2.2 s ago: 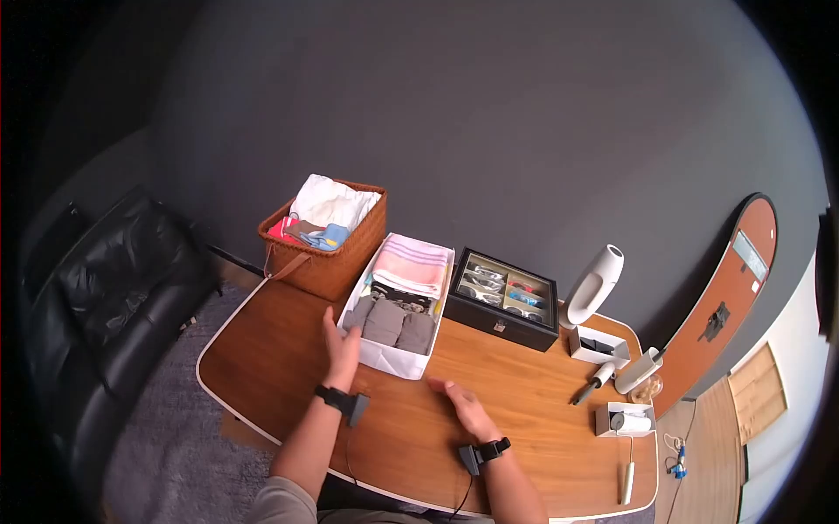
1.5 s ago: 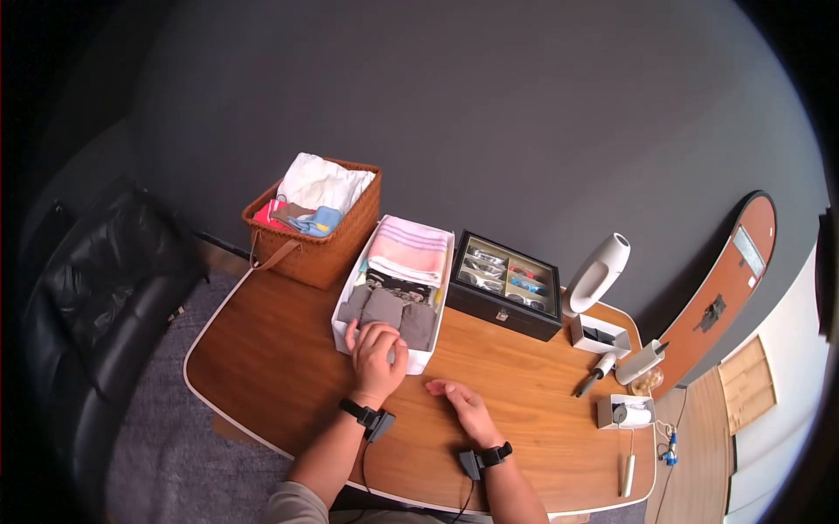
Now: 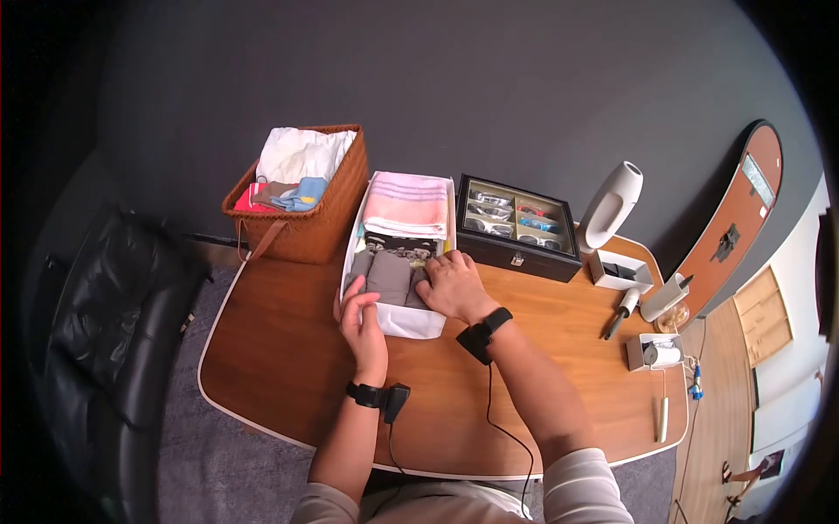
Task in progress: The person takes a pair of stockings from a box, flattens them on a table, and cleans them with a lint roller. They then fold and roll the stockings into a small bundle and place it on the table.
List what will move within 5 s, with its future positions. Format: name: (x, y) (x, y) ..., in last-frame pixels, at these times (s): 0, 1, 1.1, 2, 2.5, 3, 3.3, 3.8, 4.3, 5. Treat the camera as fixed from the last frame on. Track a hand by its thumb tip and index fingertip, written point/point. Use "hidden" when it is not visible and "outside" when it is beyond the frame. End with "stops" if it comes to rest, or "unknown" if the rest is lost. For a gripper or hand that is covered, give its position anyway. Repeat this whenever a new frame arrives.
gray stockings: (418, 290) (416, 283) (418, 280) (507, 325) (491, 358) (490, 350) (481, 365) (491, 365) (491, 362) (484, 357)
left hand: (370, 305)/(377, 301) (368, 300)/(372, 291) (367, 300)/(372, 292) (421, 333)/(424, 339) (421, 333)/(423, 310) (461, 320)/(505, 348) (468, 352)/(482, 347) (475, 358)/(473, 353) (464, 375)/(452, 372) (437, 350)/(434, 339)
right hand: (420, 281)/(431, 271) (421, 295)/(425, 272) (422, 290)/(425, 265) (517, 316)/(517, 305) (498, 347)/(498, 336) (517, 339)/(500, 326) (497, 353)/(485, 335) (508, 356)/(523, 336) (499, 373)/(517, 344) (518, 369)/(531, 340)

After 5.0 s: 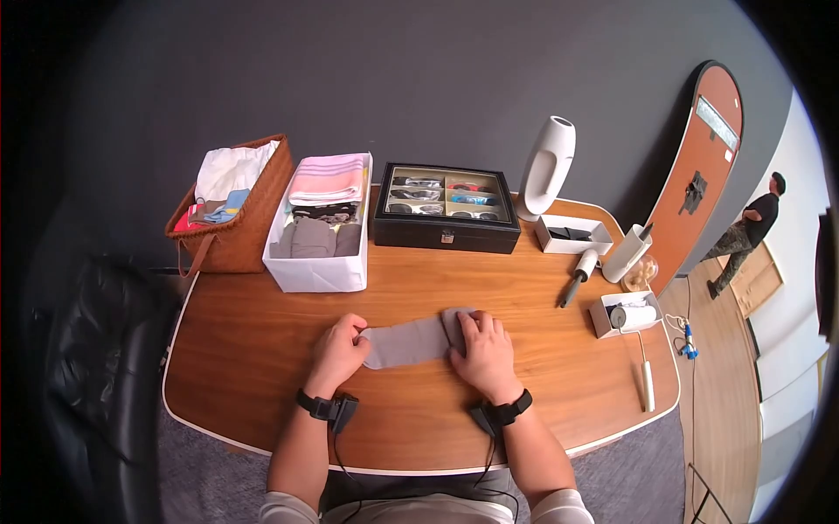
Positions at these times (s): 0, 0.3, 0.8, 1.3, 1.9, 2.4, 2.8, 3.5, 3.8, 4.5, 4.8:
left hand: (365, 339)/(362, 328) (343, 335)/(340, 323) (323, 330)/(319, 318) (316, 328)/(312, 316) (309, 326)/(306, 314) (303, 327)/(299, 312) (286, 314)/(280, 300) (300, 319)/(295, 324) (310, 323)/(306, 328) (301, 317)/(297, 323) (304, 317)/(299, 324)
right hand: (456, 349)/(464, 316) (504, 323)/(514, 305) (467, 346)/(484, 317) (488, 323)/(501, 303) (541, 320)/(545, 303) (540, 323)/(544, 306) (540, 321)/(545, 308) (562, 317)/(569, 304) (551, 323)/(560, 314) (567, 323)/(570, 319) (568, 315)/(569, 312)

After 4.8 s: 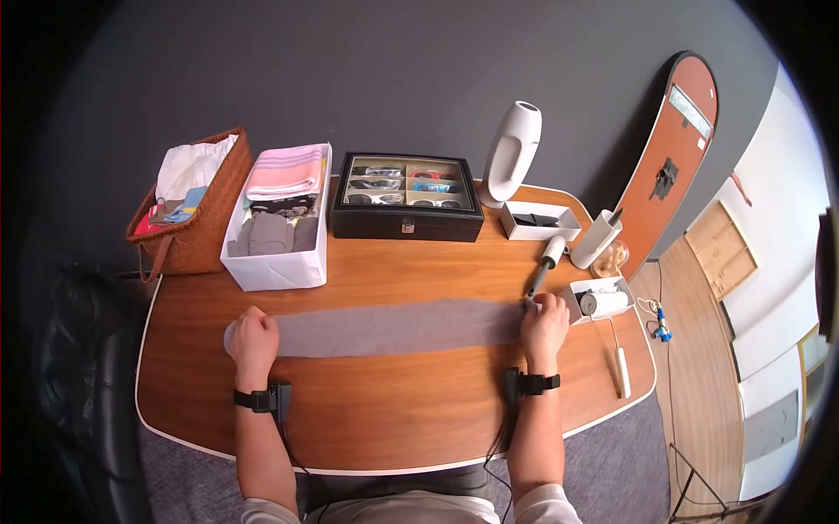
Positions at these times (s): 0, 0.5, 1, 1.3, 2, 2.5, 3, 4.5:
gray stockings: (391, 327) (406, 328) (424, 327) (418, 329) (362, 332) (324, 333) (352, 330) (373, 322)
white lint roller with wire frame: (608, 317) (608, 317) (608, 318) (617, 304) (299, 341) (263, 341) (302, 340) (341, 335)
left hand: (265, 317)/(261, 324) (266, 320)/(263, 326) (267, 320)/(263, 325) (254, 313)/(253, 321) (238, 328)/(217, 309) (238, 335)/(210, 311) (235, 339)/(204, 312) (307, 324)/(310, 327)
right hand: (536, 303)/(537, 300) (515, 312)/(520, 312) (612, 361)/(619, 361) (622, 351)/(628, 354) (359, 350)/(365, 339) (312, 341)/(317, 329) (346, 346)/(355, 333) (392, 341)/(410, 331)

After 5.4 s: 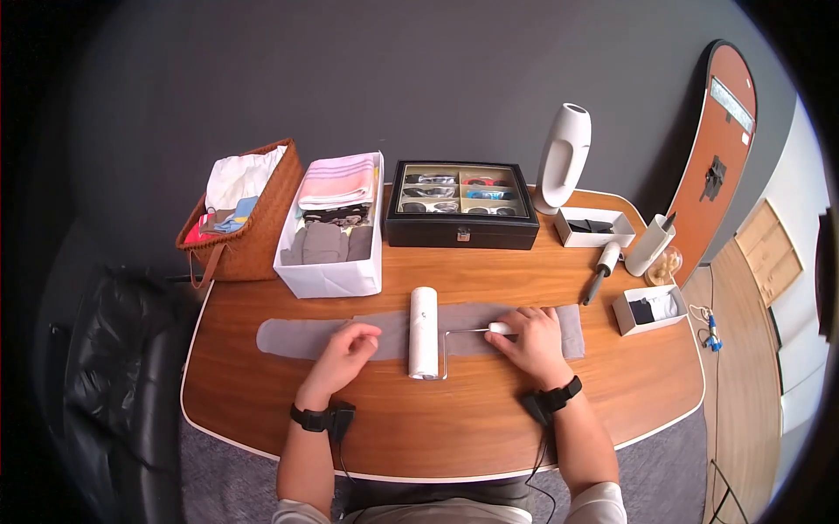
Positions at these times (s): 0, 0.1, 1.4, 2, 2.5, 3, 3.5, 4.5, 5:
gray stockings: (400, 334) (396, 334) (386, 350) (370, 356) (364, 357) (399, 361) (396, 354) (357, 358) (350, 351)
white lint roller with wire frame: (438, 333) (433, 328) (457, 341) (458, 337) (462, 340) (458, 345) (477, 347) (462, 345) (460, 346)
left hand: (374, 341)/(376, 336) (381, 346)/(383, 340) (346, 346)/(346, 344) (325, 358)/(331, 352) (297, 351)/(301, 347) (393, 361)/(390, 343) (361, 377)/(357, 352) (421, 378)/(415, 351) (404, 379)/(404, 355)
right hand: (490, 335)/(503, 326) (486, 331)/(499, 324) (506, 352)/(524, 345) (509, 351)/(526, 341) (512, 355)/(528, 344) (508, 357)/(524, 346) (529, 357)/(546, 351) (518, 356)/(535, 349) (513, 354)/(532, 351)

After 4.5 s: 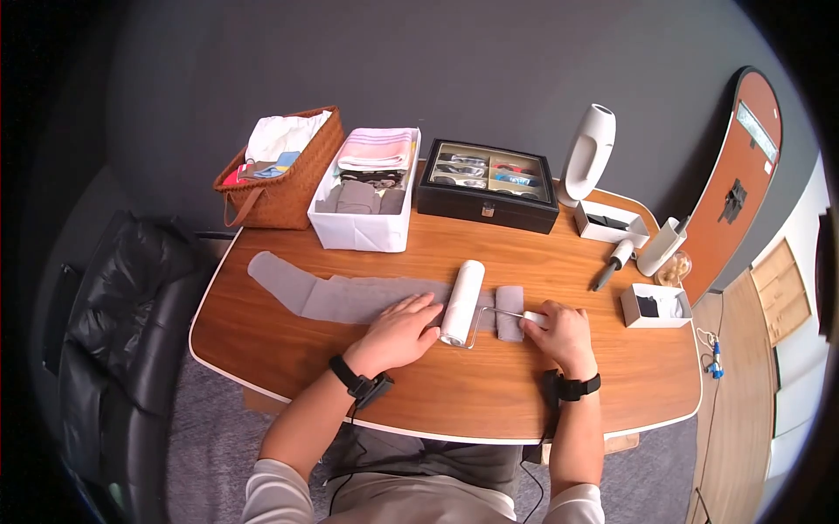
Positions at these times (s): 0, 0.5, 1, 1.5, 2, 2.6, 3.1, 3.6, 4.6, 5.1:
gray stockings: (378, 299) (372, 292) (384, 293) (363, 299) (371, 302) (349, 296) (367, 291) (364, 290) (372, 284) (357, 294)
white lint roller with wire frame: (476, 307) (473, 308) (530, 267) (541, 259) (547, 255) (545, 261) (549, 254) (524, 258) (663, 300) (666, 309)
left hand: (433, 330)/(431, 306) (417, 330)/(419, 309) (382, 316)/(380, 305) (465, 296)/(444, 290) (459, 297)/(446, 299) (442, 298)/(422, 287) (504, 329)/(500, 317) (476, 305)/(461, 300) (424, 312)/(419, 288) (425, 323)/(418, 297)
right hand: (527, 324)/(544, 321) (523, 322)/(541, 322) (568, 299)/(580, 308) (572, 295)/(585, 307) (581, 295)/(591, 306) (576, 296)/(588, 308) (578, 292)/(588, 304) (560, 292)/(572, 304) (671, 337)/(674, 353) (678, 344)/(681, 357)

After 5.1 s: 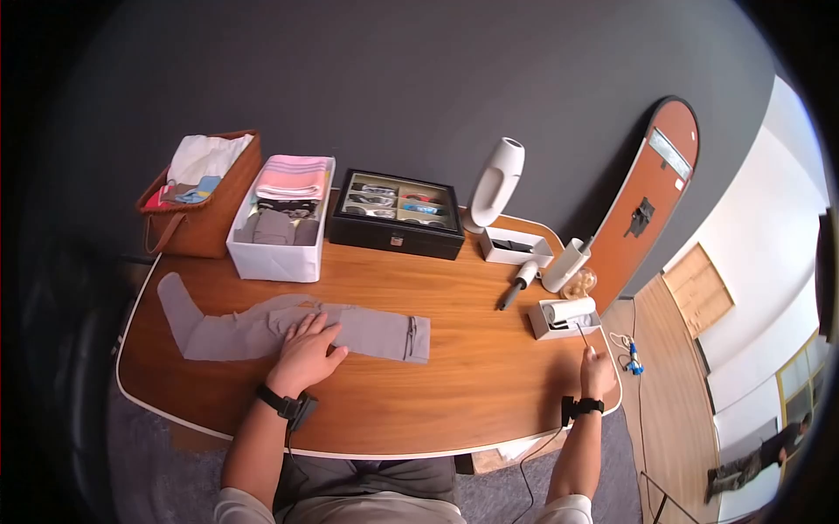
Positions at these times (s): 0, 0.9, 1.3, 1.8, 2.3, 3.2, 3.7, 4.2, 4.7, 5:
gray stockings: (278, 325) (269, 327) (258, 327) (278, 319) (306, 320) (273, 329) (267, 330) (259, 327) (313, 327) (313, 326)
white lint roller with wire frame: (574, 320) (573, 322) (573, 322) (573, 322) (573, 322) (579, 323) (458, 319) (349, 335) (396, 339) (360, 335)
left hand: (344, 351)/(334, 326) (336, 331)/(332, 323) (329, 335)/(328, 324) (335, 333)/(335, 322) (348, 363)/(353, 346) (336, 341)/(335, 335) (328, 342)/(321, 336) (317, 339)/(313, 333) (310, 337)/(304, 328) (307, 336)/(303, 327)
right hand: (589, 349)/(594, 360) (446, 330)/(458, 335) (421, 336)/(434, 335) (424, 342)/(432, 321) (434, 369)/(442, 335) (589, 353)/(596, 356) (487, 339)/(499, 338) (391, 339)/(406, 333) (433, 343)/(445, 338) (403, 338)/(415, 333)

